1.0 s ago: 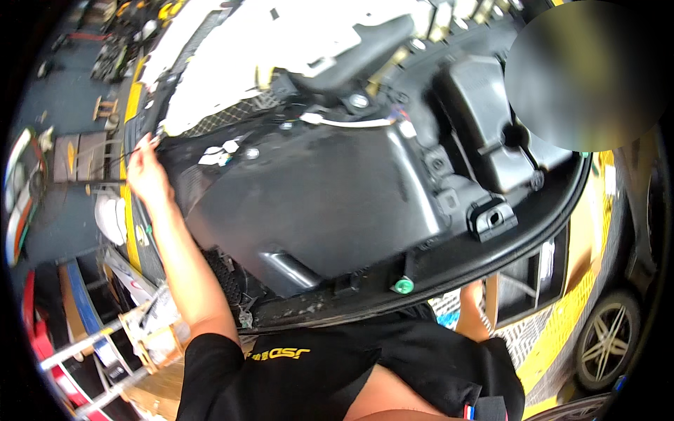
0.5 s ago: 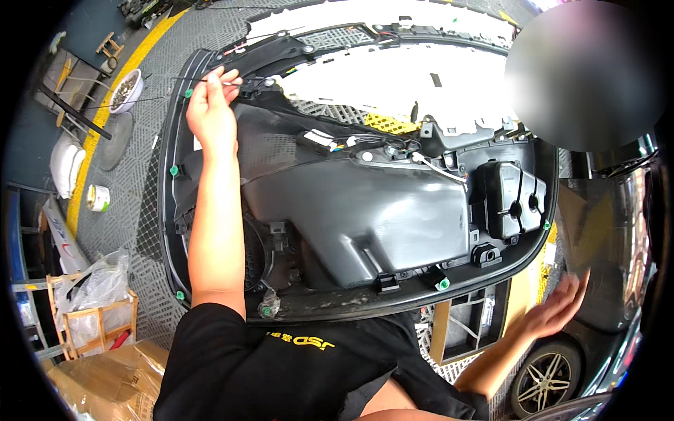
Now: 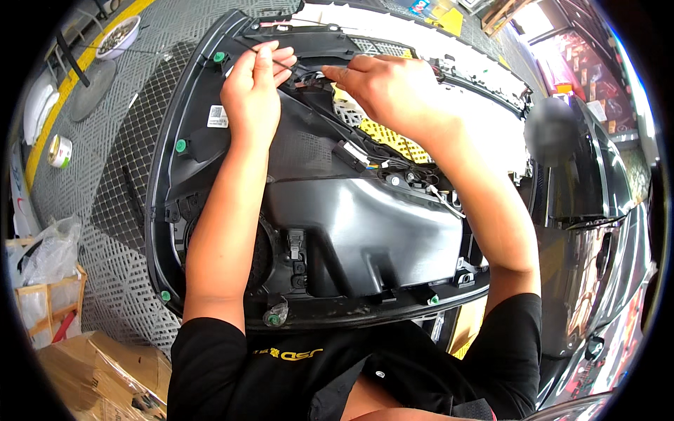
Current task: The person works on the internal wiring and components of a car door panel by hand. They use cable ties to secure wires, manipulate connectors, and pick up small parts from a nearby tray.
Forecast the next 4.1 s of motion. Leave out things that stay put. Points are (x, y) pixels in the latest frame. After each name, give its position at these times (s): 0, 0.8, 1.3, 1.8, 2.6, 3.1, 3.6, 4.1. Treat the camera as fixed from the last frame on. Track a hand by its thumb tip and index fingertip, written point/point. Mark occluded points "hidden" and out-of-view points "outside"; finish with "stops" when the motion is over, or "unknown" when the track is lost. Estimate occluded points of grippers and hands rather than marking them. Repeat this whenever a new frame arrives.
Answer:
black car door panel: (377, 185) (377, 185) (377, 185) (377, 185) (377, 185) (377, 185) (371, 178) (346, 182)
thin black cable tie: (205, 57) (183, 57) (178, 54) (154, 52) (128, 51) (116, 48) hidden hidden
left hand: (263, 47)/(278, 43) (267, 48)/(280, 47) (228, 47)/(241, 39) (162, 57)/(141, 61) (202, 58)/(174, 46) (189, 64)/(181, 54) (219, 15)/outside outside
right hand: (357, 84)/(333, 70) (352, 70)/(320, 60) outside (563, 190)/(566, 181) (404, 324)/(407, 325) (543, 282)/(550, 274) (527, 102)/(542, 76) (459, 75)/(468, 72)

